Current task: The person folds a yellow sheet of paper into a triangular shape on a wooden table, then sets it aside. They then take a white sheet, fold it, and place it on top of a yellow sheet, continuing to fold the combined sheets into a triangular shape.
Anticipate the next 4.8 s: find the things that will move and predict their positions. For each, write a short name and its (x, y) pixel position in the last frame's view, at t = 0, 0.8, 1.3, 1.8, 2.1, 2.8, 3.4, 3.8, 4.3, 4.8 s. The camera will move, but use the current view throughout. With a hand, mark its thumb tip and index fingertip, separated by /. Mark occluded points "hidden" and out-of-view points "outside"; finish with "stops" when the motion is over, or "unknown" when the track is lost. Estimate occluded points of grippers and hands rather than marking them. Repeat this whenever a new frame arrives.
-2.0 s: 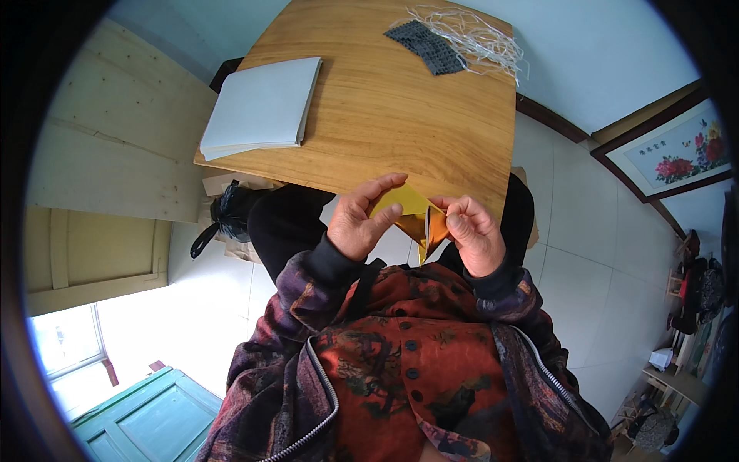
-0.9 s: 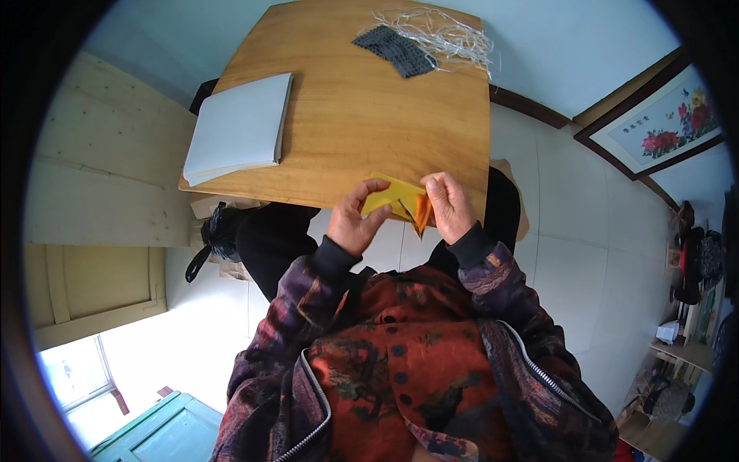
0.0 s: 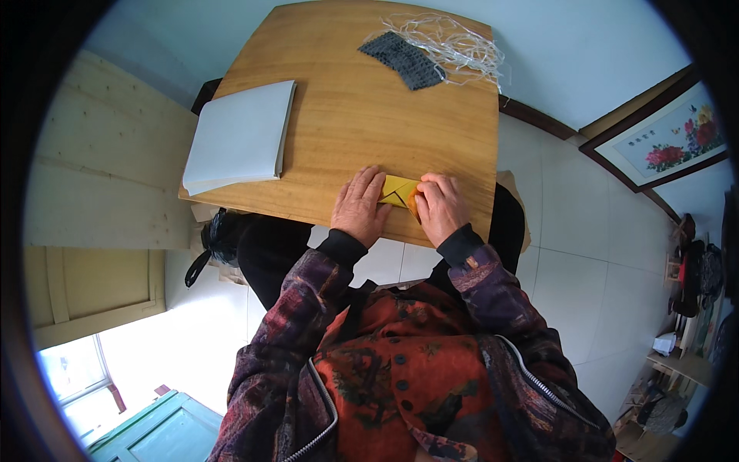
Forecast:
small folded gold paper: (398, 192) (402, 198) (408, 197) (409, 196) (403, 188) (401, 197) (394, 188) (391, 225) (400, 222) (387, 208)
left hand: (386, 208)/(381, 175) (403, 232)/(405, 186) (397, 250)/(405, 187) (396, 245)/(404, 185) (398, 241)/(406, 180) (392, 254)/(393, 188) (371, 241)/(377, 178) (367, 232)/(375, 218) (371, 216)/(371, 212) (381, 226)/(374, 189)
right hand: (417, 198)/(421, 187) (408, 261)/(410, 198) (423, 271)/(419, 217) (406, 248)/(419, 185) (396, 241)/(408, 176) (401, 256)/(395, 192) (410, 246)/(416, 177) (414, 243)/(405, 216) (422, 217)/(423, 204) (391, 254)/(398, 203)

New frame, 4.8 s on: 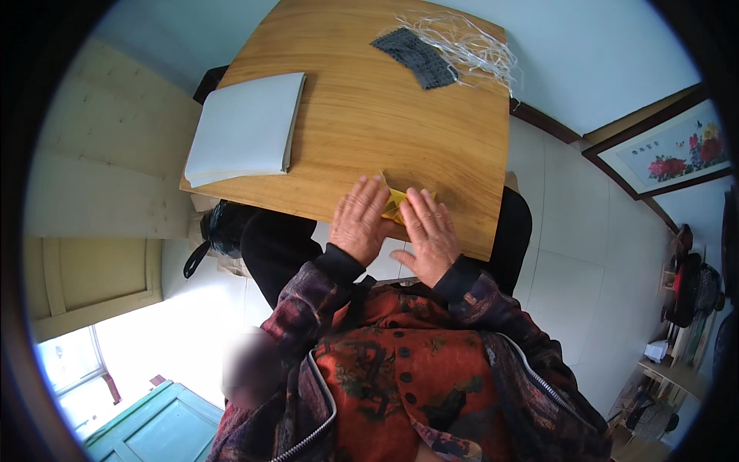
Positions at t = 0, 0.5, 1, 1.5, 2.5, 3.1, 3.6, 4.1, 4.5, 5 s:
small folded gold paper: (394, 207) (396, 209) (415, 155) (422, 127) (417, 113) (366, 72) (363, 50) stops
gray textured cloth: (417, 58) (417, 58) (417, 58) (416, 57) (402, 45) (421, 59) (451, 91) (454, 84) stops
left hand: (387, 224)/(383, 188) (387, 243)/(392, 200) (403, 171)/(415, 143) (422, 90)/(429, 74) (436, 169)/(446, 143) (388, 109)/(390, 87) (386, 100)/(389, 76) (347, 230)/(344, 201) (351, 219)/(344, 187) (261, 154)/(252, 137)
right hand: (396, 253)/(406, 203) (395, 263)/(403, 211) (446, 232)/(453, 208) (445, 239)/(452, 213) (421, 78)/(420, 70) (459, 97)/(463, 94) (470, 152)/(476, 143) (471, 121)/(483, 106) (464, 127)/(479, 109) (315, 184)/(302, 150)

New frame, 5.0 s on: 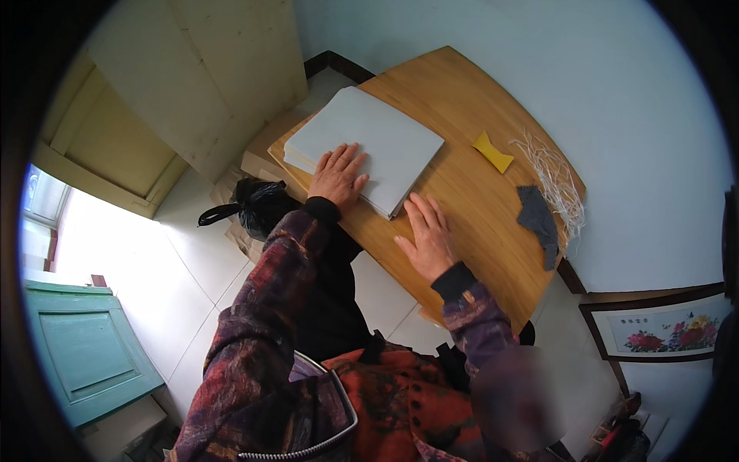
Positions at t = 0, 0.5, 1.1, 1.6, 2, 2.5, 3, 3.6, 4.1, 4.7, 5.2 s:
white-backed gold foil sheet: (367, 146) (367, 146) (364, 141) (364, 140) (364, 140) (363, 140) (394, 165) (458, 255) (471, 282) (463, 292) (463, 286)
left hand: (361, 177)/(361, 155) (358, 176)/(362, 160) (360, 176)/(363, 162) (368, 179)/(364, 162) (367, 193)/(372, 181) (365, 192)/(368, 171) (364, 195)/(373, 192) (432, 283)/(432, 289) (408, 291)/(420, 292) (403, 298)/(413, 299) (405, 275)/(405, 271)
right hand: (398, 238)/(408, 205) (391, 216)/(396, 193) (396, 197)/(400, 196) (400, 192)/(404, 197) (398, 192)/(402, 194) (393, 192)/(402, 192) (416, 234)/(428, 233) (482, 321)/(485, 323) (486, 349)/(488, 352) (477, 354)/(479, 340) (494, 330)/(493, 332)

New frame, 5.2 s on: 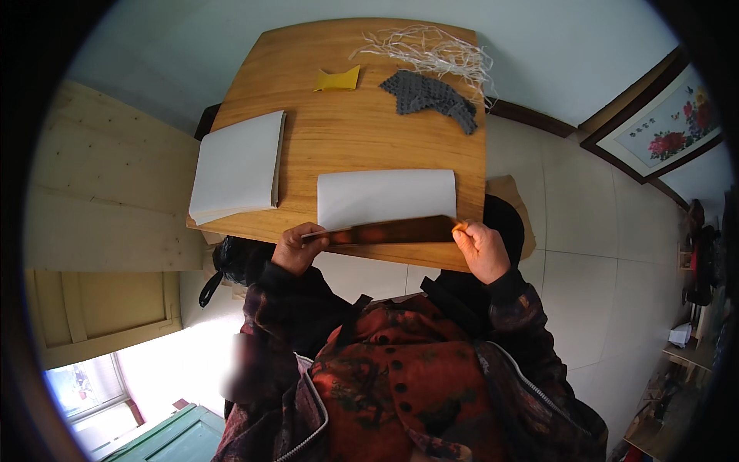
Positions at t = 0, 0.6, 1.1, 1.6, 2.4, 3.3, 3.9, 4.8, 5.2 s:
left hand: (327, 240)/(327, 236) (324, 207)/(321, 212) (319, 213)/(319, 219) (323, 216)/(313, 222) (323, 212)/(314, 220) stops
right hand: (454, 232)/(459, 234) (451, 200)/(455, 197) (449, 210)/(451, 198) (458, 207)/(454, 193) (458, 207)/(455, 189) (456, 207)/(454, 190) (456, 208)/(454, 190) (455, 214)/(449, 181) (454, 215)/(453, 182)

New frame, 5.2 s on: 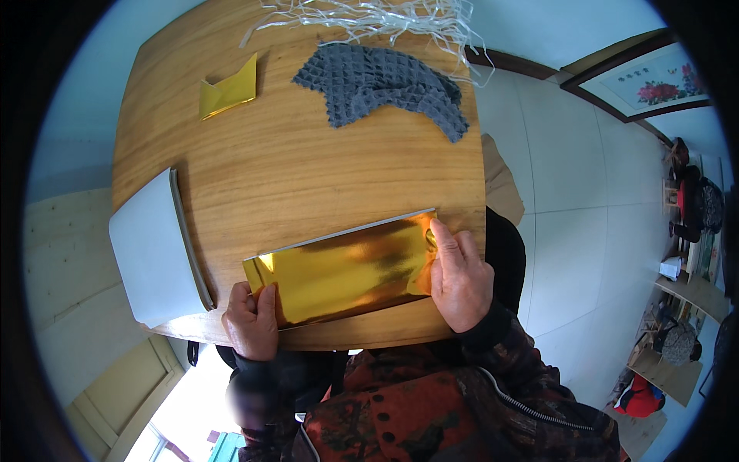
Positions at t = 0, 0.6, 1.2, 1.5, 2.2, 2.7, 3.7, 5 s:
left hand: (265, 285)/(261, 292) (266, 285)/(262, 292) (266, 286)/(261, 290) (265, 285)/(261, 289) (266, 284)/(262, 288) (283, 275)/(271, 276) (263, 274)/(237, 265) (306, 307)/(268, 270)
right hand: (441, 257)/(437, 218) (438, 255)/(437, 214) (443, 257)/(437, 217) (444, 255)/(437, 217) (435, 254)/(436, 216) (445, 238)/(439, 210) (413, 266)/(435, 213) (408, 265)/(431, 209)

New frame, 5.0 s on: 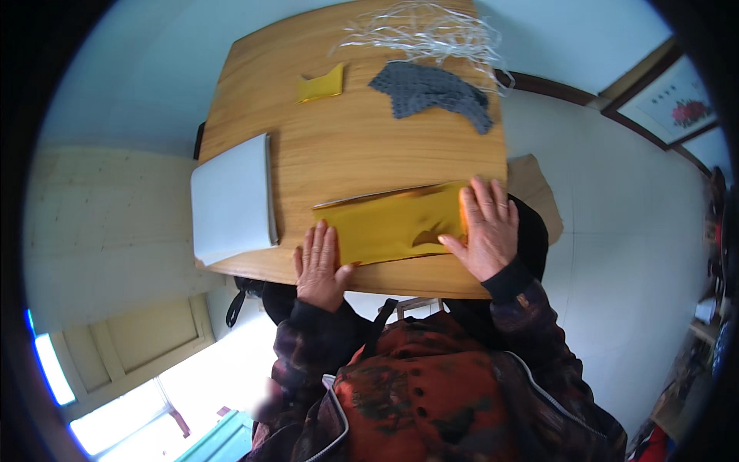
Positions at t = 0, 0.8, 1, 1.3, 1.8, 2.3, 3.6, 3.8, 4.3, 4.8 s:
left hand: (354, 265)/(329, 229) (433, 241)/(440, 203) (435, 243)/(447, 207) (456, 282)/(473, 238) (455, 263)/(459, 223) (449, 236)/(450, 194) (371, 245)/(340, 204) (362, 249)/(332, 207) (428, 270)/(416, 224) (367, 286)/(365, 249)
right hand: (446, 238)/(466, 190) (467, 225)/(467, 191) (474, 223)/(466, 192) (480, 222)/(466, 191) (480, 220)/(466, 194) (477, 220)/(467, 193) (433, 229)/(452, 174) (428, 234)/(452, 174) (427, 232)/(450, 171) (413, 235)/(431, 180)

